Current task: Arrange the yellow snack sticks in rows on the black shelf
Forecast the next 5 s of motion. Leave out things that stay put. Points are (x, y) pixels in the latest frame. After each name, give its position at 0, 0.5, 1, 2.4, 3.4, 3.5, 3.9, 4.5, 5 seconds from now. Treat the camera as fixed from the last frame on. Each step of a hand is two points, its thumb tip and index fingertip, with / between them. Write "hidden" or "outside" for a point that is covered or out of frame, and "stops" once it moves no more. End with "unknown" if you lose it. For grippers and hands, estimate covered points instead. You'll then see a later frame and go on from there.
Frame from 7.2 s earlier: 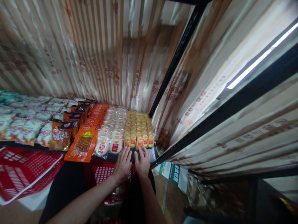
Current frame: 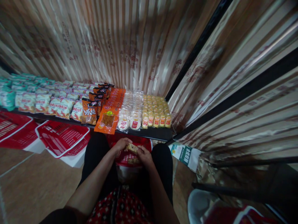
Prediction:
yellow snack stick packet with red label: (133, 148) (136, 148) (141, 149) (148, 138) (151, 131) (151, 130) (152, 128) (153, 125) (152, 125)
right hand: (137, 149)/(136, 147) (141, 144)/(141, 143) (146, 141)/(145, 142) (153, 134)/(153, 133) (154, 133)/(153, 130) (154, 132)/(153, 130) (155, 131)/(154, 128) stops

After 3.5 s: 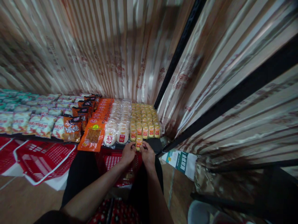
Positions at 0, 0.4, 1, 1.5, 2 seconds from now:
yellow snack stick packet with red label: (139, 143) (140, 140) (141, 137) (139, 137) (139, 134)
left hand: (134, 147)/(137, 144) (135, 147)/(137, 141) (136, 146)/(138, 139) (136, 146)/(138, 137) (137, 147)/(140, 139)

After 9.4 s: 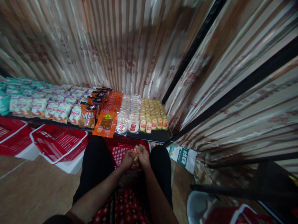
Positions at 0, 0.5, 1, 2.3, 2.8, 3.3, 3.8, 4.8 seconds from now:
yellow snack stick packet with red label: (135, 154) (136, 151) (138, 149) (150, 143) (154, 140) (154, 139) (156, 137) (157, 131)
left hand: (136, 155)/(134, 154) (135, 153)/(135, 152) (136, 152)/(135, 151) (150, 146)/(150, 145) (153, 142)/(151, 141) (154, 140)/(152, 140) (153, 139)/(155, 138) (155, 136)/(157, 133)
right hand: (137, 146)/(138, 145) (138, 150)/(139, 149) (140, 148)/(140, 147) (153, 142)/(153, 143) (160, 141)/(158, 141) (158, 141)/(156, 140) (160, 141)/(158, 138) (160, 138)/(159, 132)

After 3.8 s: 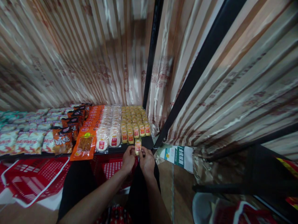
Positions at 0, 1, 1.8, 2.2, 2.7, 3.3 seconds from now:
yellow snack stick packet with red label: (138, 147) (139, 140) (137, 137) stops
left hand: (135, 151)/(137, 149) (136, 147)/(138, 142) stops
right hand: (141, 151)/(140, 148) (141, 148)/(141, 141) (140, 145)/(139, 139) stops

